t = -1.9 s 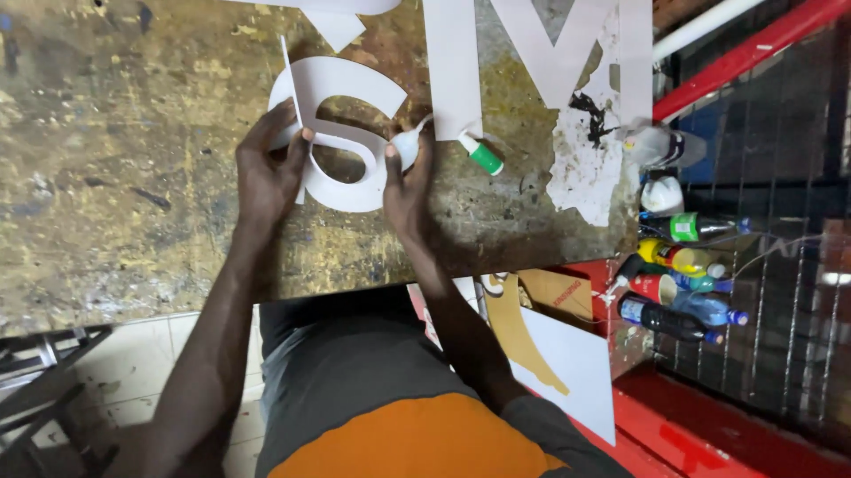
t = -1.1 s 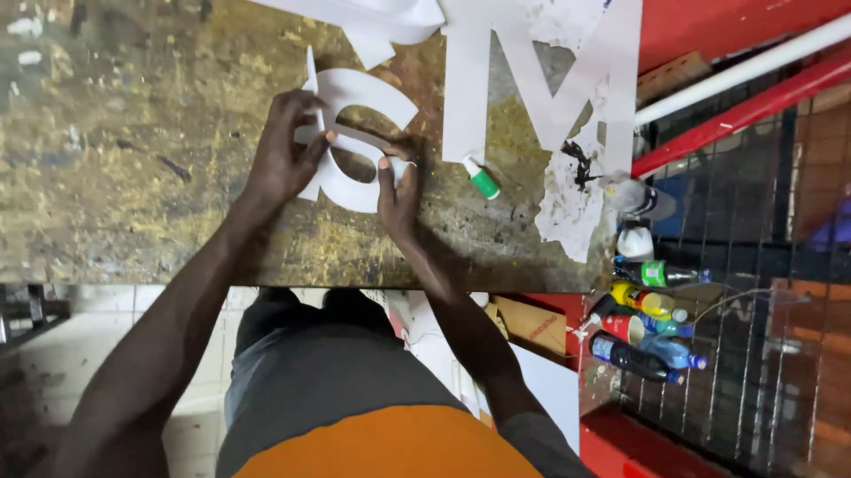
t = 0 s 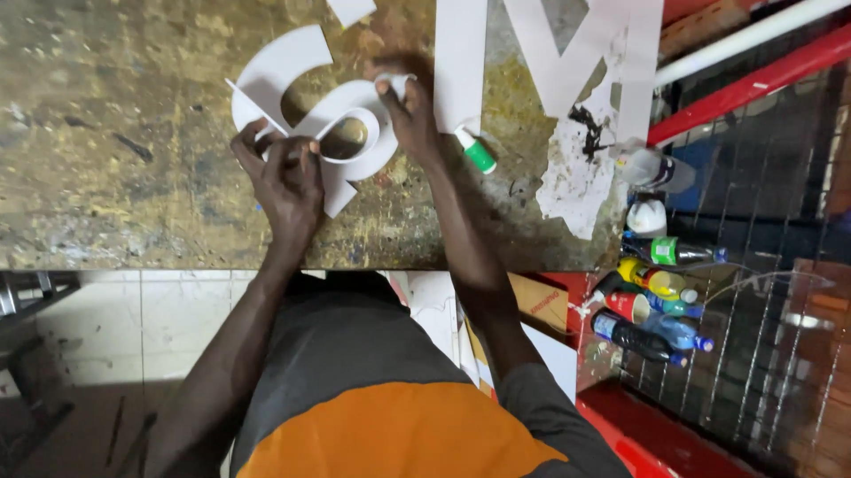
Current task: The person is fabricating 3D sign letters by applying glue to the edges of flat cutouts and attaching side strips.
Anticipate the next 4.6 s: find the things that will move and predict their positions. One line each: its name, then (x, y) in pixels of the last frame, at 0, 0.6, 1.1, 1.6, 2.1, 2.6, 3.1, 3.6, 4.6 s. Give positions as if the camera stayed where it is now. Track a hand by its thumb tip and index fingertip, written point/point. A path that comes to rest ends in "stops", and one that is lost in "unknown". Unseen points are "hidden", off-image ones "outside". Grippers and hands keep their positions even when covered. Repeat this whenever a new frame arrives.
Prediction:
white letter S cutout: (319, 117) (327, 114) (328, 110) stops
curved white side strip: (327, 158) (337, 147) (336, 144) (335, 140) (338, 143) (337, 139) (337, 137) (337, 140) (337, 148)
left hand: (312, 145)/(315, 149) (319, 127)/(304, 113) (303, 158)/(319, 148) (303, 148)/(321, 149) (302, 155)/(320, 144) (306, 154)/(315, 155) (314, 147)/(323, 144) (317, 148)/(321, 151) (306, 142)/(322, 147)
right hand: (380, 82)/(370, 71) (382, 141)/(385, 115) (362, 141)/(368, 133) (358, 143)/(365, 128) (366, 153)/(364, 134) (362, 145)/(369, 127) (362, 145)/(368, 131) (361, 142)/(368, 130) (407, 98)/(448, 70)

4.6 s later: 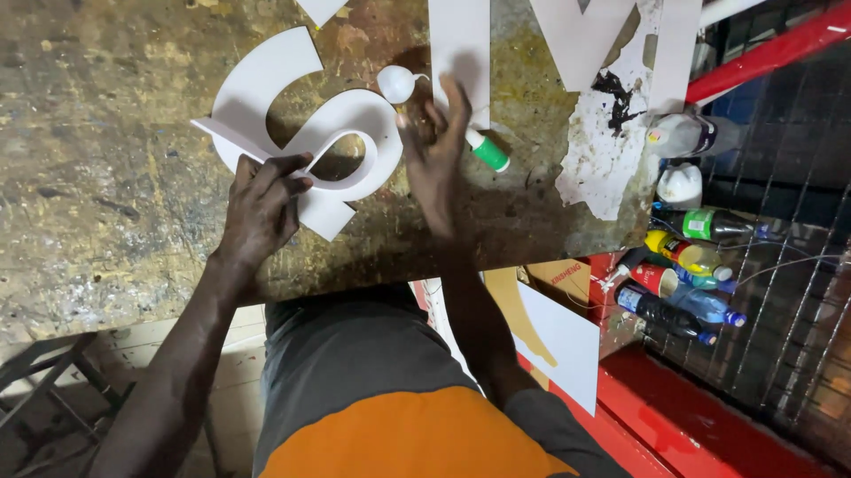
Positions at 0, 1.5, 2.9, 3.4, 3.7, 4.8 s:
translucent white glue bottle: (395, 84) (382, 233) (389, 231) (441, 165) (403, 77) (396, 41)
small green spray bottle: (488, 151) (488, 151) (488, 151) (488, 151) (488, 151) (429, 203)
left hand: (293, 184)/(310, 188) (298, 184)/(313, 185) (301, 181)/(313, 183) (302, 182)/(311, 185) (299, 186)/(307, 183) (309, 175)/(315, 176)
right hand: (396, 122)/(441, 79) (369, 241)/(377, 235) (376, 235)/(388, 229) (431, 184)/(460, 166) (391, 94)/(401, 57) (431, 220)/(420, 196)

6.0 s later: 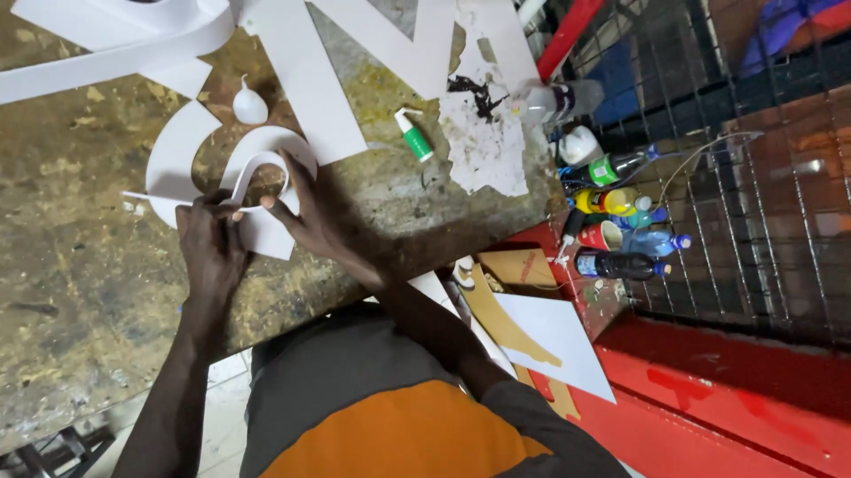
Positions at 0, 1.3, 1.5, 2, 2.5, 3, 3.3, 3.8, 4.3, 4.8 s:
white letter S cutout: (235, 170) (208, 186) (205, 182) (214, 185) stops
curved white side strip: (253, 208) (229, 211) (221, 209) (228, 209) (232, 209) (236, 209) (232, 206) (237, 213) stops
left hand: (232, 212)/(238, 210) (211, 235)/(204, 218) (205, 230)/(206, 217) (225, 235)/(226, 225) (229, 236)/(230, 224) (238, 243)/(239, 231) (236, 236)/(236, 236) (227, 223)/(224, 230) (230, 223)/(228, 227) (225, 231)/(226, 228)
right hand: (260, 206)/(275, 147) (231, 194)/(236, 137) (231, 195)/(234, 137) (233, 192)/(234, 136) (238, 199)/(244, 144) (238, 195)/(245, 141) (236, 198)/(242, 146) (255, 223)/(224, 194) (266, 224)/(236, 200) (262, 224)/(232, 198)

